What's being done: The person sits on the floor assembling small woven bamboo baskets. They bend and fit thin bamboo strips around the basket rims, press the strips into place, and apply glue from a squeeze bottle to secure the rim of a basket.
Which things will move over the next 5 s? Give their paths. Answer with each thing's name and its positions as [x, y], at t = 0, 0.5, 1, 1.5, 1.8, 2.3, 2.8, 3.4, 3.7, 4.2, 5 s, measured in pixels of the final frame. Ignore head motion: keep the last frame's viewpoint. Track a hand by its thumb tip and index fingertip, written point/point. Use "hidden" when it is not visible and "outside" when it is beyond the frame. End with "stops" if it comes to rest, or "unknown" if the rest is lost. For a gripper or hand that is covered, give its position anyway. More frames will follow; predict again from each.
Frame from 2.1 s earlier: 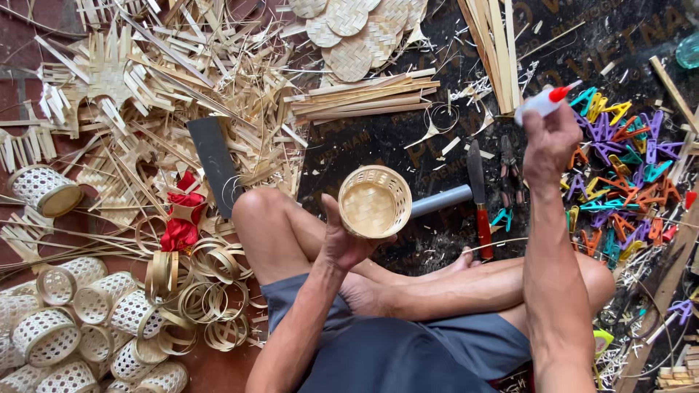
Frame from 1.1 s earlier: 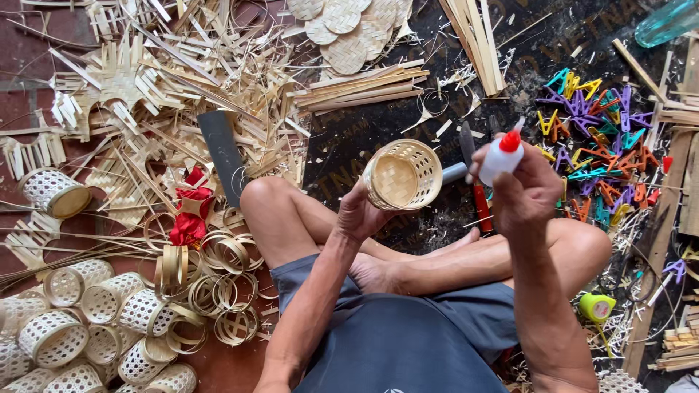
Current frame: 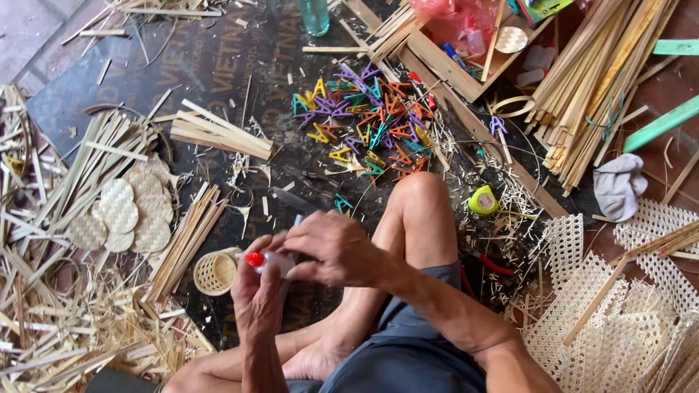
white glue bottle with red cap: [271, 263] [307, 311] [302, 208] [306, 259] [323, 234] [428, 97] [417, 120] stops
pink plastic bag: [457, 20] [457, 20] [457, 20] [457, 20] outside [463, 52] [471, 65] [482, 63] [477, 67] [482, 64] [478, 58]
left hand: [276, 265]/[274, 241] [308, 266]/[304, 246] [315, 216]/[299, 197] [315, 260]/[305, 246] [343, 230]/[333, 220] [432, 103]/[453, 71] [419, 123]/[432, 89] [419, 122]/[426, 84] [421, 126]/[427, 93] [422, 125]/[428, 92] [426, 124]/[426, 90]
right hand: [289, 277]/[282, 244] [306, 291]/[305, 305] [303, 173]/[304, 171] [408, 1]/outside [448, 36]/[448, 41] [469, 124]/[463, 118] [523, 55]/[538, 21] [496, 60]/[484, 58] [480, 38]/[471, 39] [496, 39]/[484, 31] [496, 51]/[488, 41]

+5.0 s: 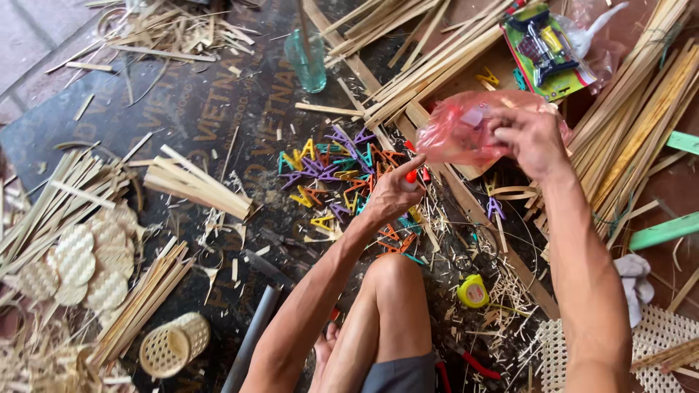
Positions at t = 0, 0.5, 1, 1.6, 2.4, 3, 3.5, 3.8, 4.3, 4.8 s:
white glue bottle with red cap: [408, 181] [389, 256] [354, 348] outside outside outside [327, 385] [316, 385] [320, 391] [296, 376]
pink plastic bag: [481, 129] [467, 140] stops
thin translucent glue nozzle tip: hidden [424, 241] [387, 375] outside outside outside [323, 380] [309, 380] [293, 353] [282, 334]
left hand: [420, 192]/[423, 156] [421, 286]/[404, 245] [398, 378]/[375, 330] outside/[349, 382] outside/[343, 375] outside/[351, 391] outside/[341, 371] outside/[339, 379] outside/[339, 389] [305, 382]/[297, 341]
right hand: [500, 125]/[492, 114] [445, 233]/[439, 227] [387, 391]/[391, 356] outside outside [308, 385]/[322, 373] [312, 379]/[321, 375] [304, 380]/[303, 373] outside [344, 276]/[335, 280]

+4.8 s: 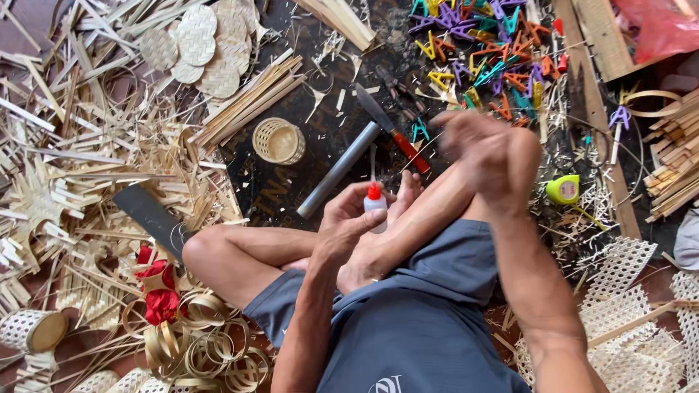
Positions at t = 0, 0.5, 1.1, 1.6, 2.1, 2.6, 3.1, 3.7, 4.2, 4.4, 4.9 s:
small woven bamboo basket: [278, 141] [278, 141] [278, 141] [278, 141] [278, 141] [278, 141] [278, 141] [278, 141] [297, 167] [301, 201] [318, 229]
white glue bottle with red cap: [375, 210] [399, 199] [431, 183] [441, 191] [442, 191] [445, 201] [425, 187] [351, 133] [360, 139] [412, 171] [446, 192]
thin translucent glue nozzle tip: [372, 169] [394, 159] [432, 142] [450, 163] [451, 164] [438, 180] [410, 161] [345, 111] [359, 112] [374, 153] [388, 185]
dark metal scissors: hidden hidden [638, 201] [522, 188] [522, 191] [585, 92] [571, 85] hidden hidden hidden hidden
left hand: [385, 214]/[381, 183] [408, 207]/[386, 153] [441, 194]/[428, 140] [450, 205]/[446, 152] [452, 205]/[447, 152] [445, 221]/[446, 179] [430, 194]/[416, 166] [311, 174]/[263, 157] [340, 187]/[266, 154] [359, 220]/[269, 190] [379, 246]/[287, 214]
right hand: [459, 125]/[444, 130] [567, 149]/[596, 128] [604, 219]/[631, 207] [507, 225]/[538, 174] [509, 216]/[535, 181] [570, 118]/[599, 104] [542, 121]/[542, 114] [344, 141]/[341, 125] [358, 152]/[350, 130] [409, 194]/[424, 148] [440, 201]/[454, 171]

